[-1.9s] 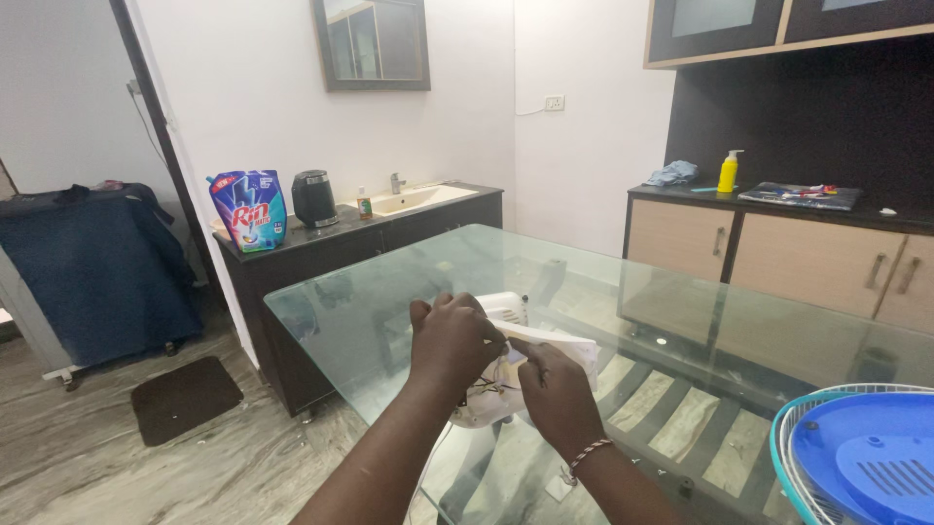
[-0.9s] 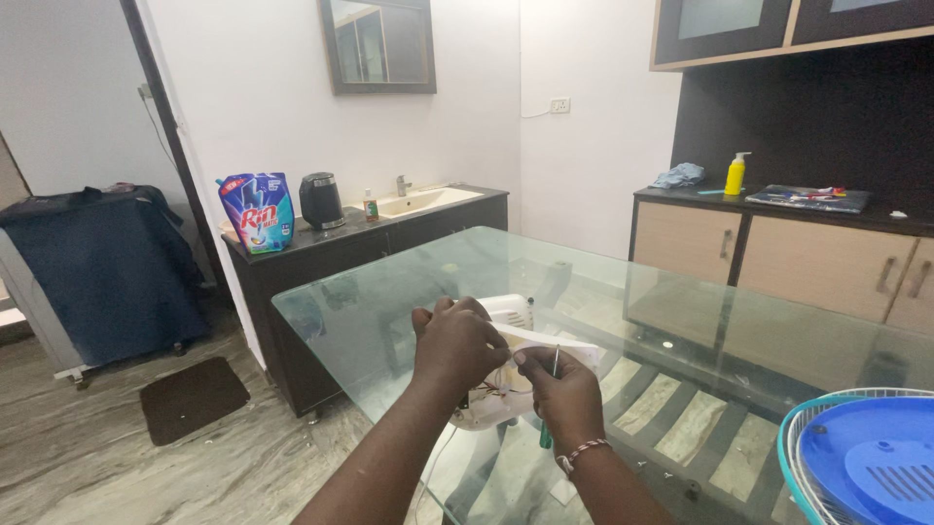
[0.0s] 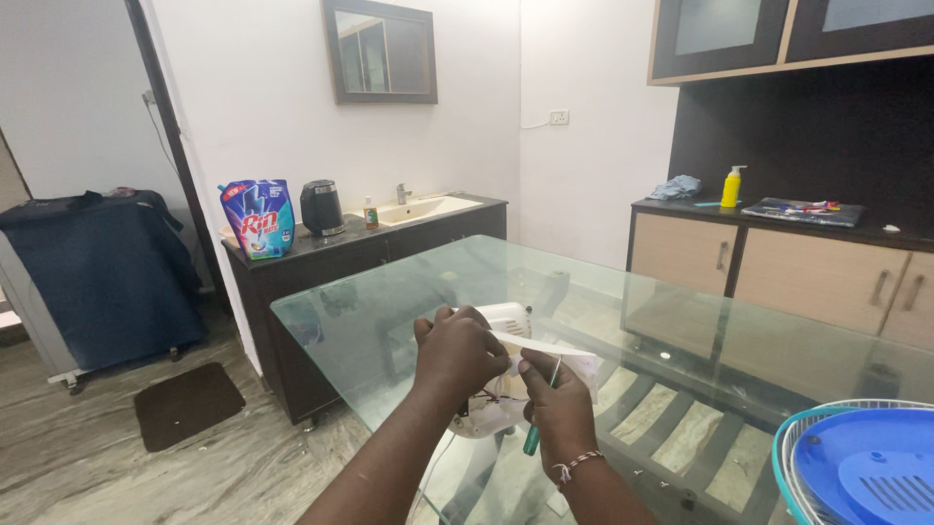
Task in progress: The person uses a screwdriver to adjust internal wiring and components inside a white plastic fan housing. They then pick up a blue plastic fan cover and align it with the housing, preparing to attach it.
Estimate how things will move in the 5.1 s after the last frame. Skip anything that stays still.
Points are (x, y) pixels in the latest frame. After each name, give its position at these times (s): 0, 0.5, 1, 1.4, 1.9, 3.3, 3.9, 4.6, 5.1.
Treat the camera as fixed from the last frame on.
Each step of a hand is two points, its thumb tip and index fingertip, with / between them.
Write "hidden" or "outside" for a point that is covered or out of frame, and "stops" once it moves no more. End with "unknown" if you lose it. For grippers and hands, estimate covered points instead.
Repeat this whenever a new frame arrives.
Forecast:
white plastic fan housing: (508, 373) (501, 379) (496, 379) (492, 383) (491, 385) (505, 388) (506, 386) (506, 379) (510, 378)
green-handled screwdriver: (541, 408) (545, 409) (548, 368) (545, 373) (541, 378) (542, 399) (547, 409) (557, 400) (563, 402)
left hand: (505, 368)/(500, 359) (506, 365)/(500, 354) (498, 366)/(494, 355) (495, 372)/(493, 359) (489, 370)/(492, 364) (502, 372)/(514, 373) (497, 384)/(512, 383) (514, 400)/(502, 385) (515, 401)/(493, 385)
right hand: (522, 363)/(520, 356) (513, 362)/(518, 359) (508, 364)/(513, 365) (502, 374)/(509, 370) (496, 380)/(503, 378) (525, 389)/(529, 389) (521, 389)/(530, 393) (514, 392)/(523, 389) (512, 397)/(517, 394)

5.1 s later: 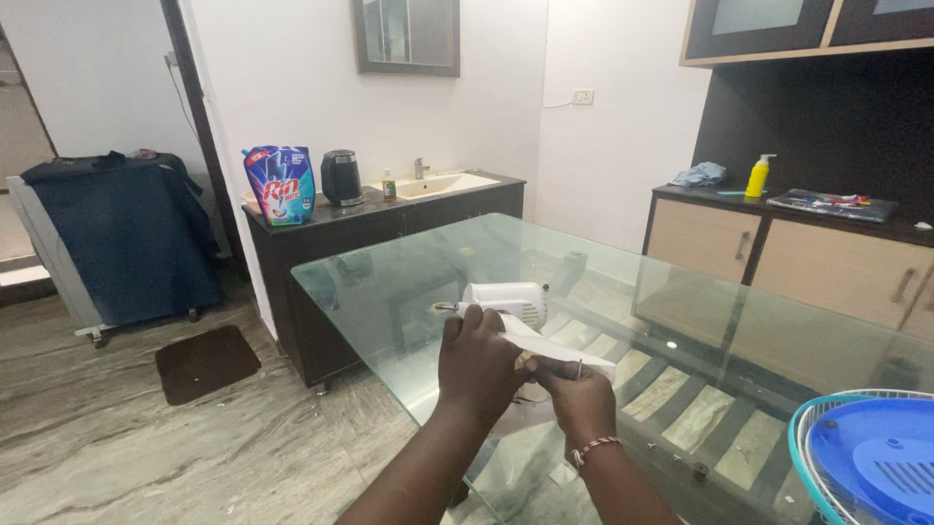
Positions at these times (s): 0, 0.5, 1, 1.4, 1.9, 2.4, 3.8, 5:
green-handled screwdriver: (579, 373) (561, 441) (556, 406) (546, 365) (542, 356) (539, 355) (529, 345) (526, 371)
left hand: (534, 369)/(512, 353) (524, 367)/(511, 348) (522, 360)/(511, 340) (523, 350)/(510, 330) (522, 346)/(511, 329) (523, 347)/(510, 330) (523, 346)/(511, 329) (517, 360)/(505, 345)
right hand: (529, 366)/(534, 365) (550, 373)/(545, 372) (551, 383)/(547, 364) (542, 374)/(542, 351) (542, 361)/(542, 345) (542, 359)/(542, 345) (534, 352)/(543, 349) (532, 355)/(529, 359)

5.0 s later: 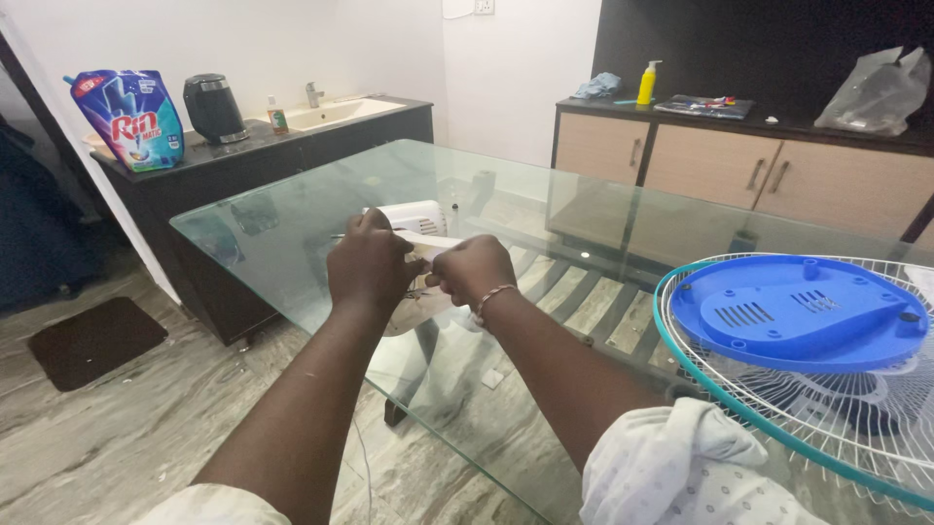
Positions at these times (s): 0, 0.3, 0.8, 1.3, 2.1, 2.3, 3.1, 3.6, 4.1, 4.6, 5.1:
left hand: (422, 270)/(409, 256) (423, 272)/(410, 256) (424, 271)/(413, 258) (428, 275)/(415, 260) (424, 274)/(412, 264) (426, 275)/(413, 262) (421, 278)/(405, 268) (424, 279)/(408, 268) (422, 281)/(408, 272) stops
right hand: (436, 262)/(434, 267) (434, 267)/(439, 268) (439, 265)/(438, 267) (451, 279)/(448, 278) (447, 278)/(440, 278) (442, 273)/(440, 285) (444, 278)/(437, 281) (446, 287)/(448, 285) (443, 278)/(438, 284) (449, 291)/(449, 295) (438, 283)/(443, 287)

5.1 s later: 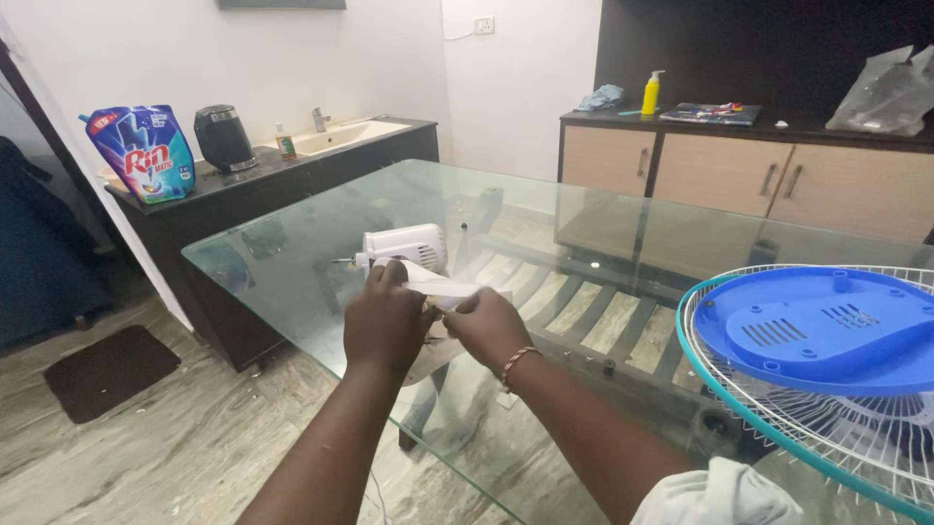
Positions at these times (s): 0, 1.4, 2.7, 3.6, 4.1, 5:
right hand: (449, 313)/(454, 316) (452, 322)/(453, 324) (453, 328)/(451, 330) (446, 331)/(444, 342) stops

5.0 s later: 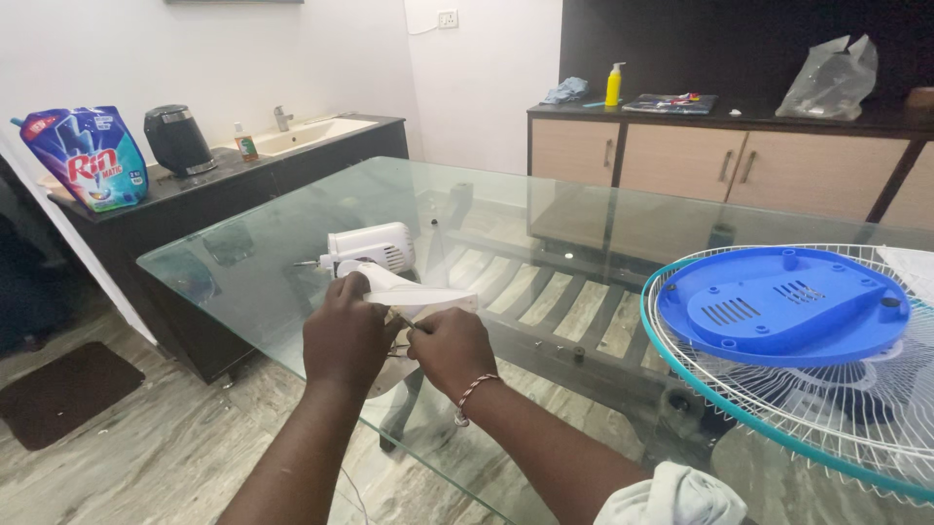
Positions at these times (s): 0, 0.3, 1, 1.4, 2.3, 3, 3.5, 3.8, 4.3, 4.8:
white plastic fan housing: (400, 296) (396, 298) (394, 302) (393, 304) (396, 319) (376, 325) stops
green-handled screwdriver: (414, 327) (410, 330) hidden hidden (457, 371) (470, 368) (491, 373) (498, 377) (507, 387) (507, 387)
left hand: (401, 322)/(382, 319) (402, 323)/(379, 323) (396, 329)/(379, 329) (396, 334)/(378, 332) (394, 354)/(390, 355) (467, 406)/(463, 369) (471, 399)/(460, 378) (464, 397)/(457, 373) (458, 395)/(453, 373) (456, 391)/(454, 378)
right hand: (414, 335)/(411, 342) (414, 333)/(418, 344) (410, 330)/(416, 331) (409, 331)/(408, 335) (457, 368)/(459, 373) (468, 371)/(471, 366) (494, 382)/(489, 363) (493, 385)/(494, 366) (543, 366)/(542, 348) (694, 319)/(689, 317)

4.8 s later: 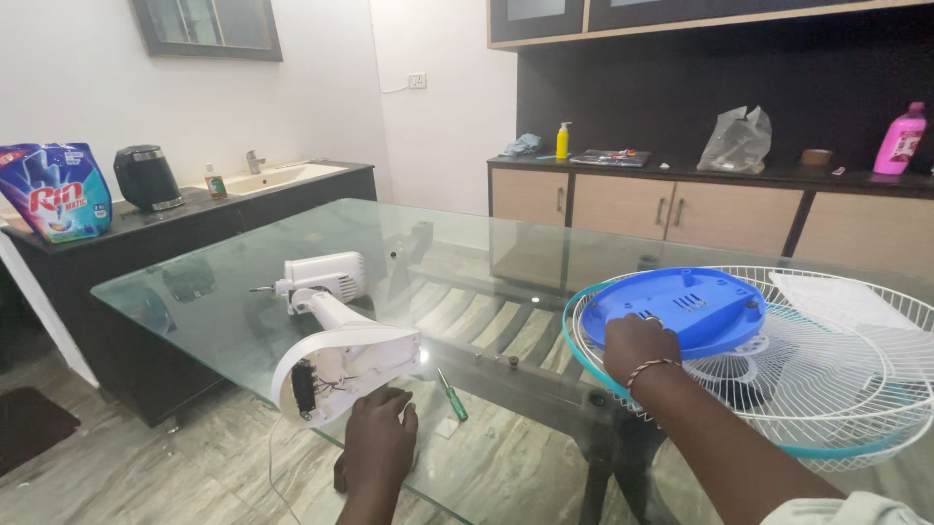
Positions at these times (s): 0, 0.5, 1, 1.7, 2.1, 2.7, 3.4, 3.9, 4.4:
blue plastic fan cover: (674, 312) (666, 308) (607, 286) (415, 340) (347, 397) (316, 405) (325, 396) (315, 416) (320, 373)
left hand: (410, 408)/(409, 397) (407, 412)/(406, 398) (417, 416)/(411, 397) (357, 367)/(370, 363) (288, 419)/(285, 408) (236, 422)/(246, 412) (346, 313)/(325, 286) (122, 355)/(167, 350) (296, 416)/(262, 388)
right hand: (619, 338)/(616, 337) (616, 327)/(634, 313) (580, 260)/(631, 242) (533, 276)/(509, 297) (462, 358)/(442, 370) (395, 407)/(409, 382) (405, 402)/(433, 370) (397, 404)/(425, 385) (410, 390)/(432, 373)

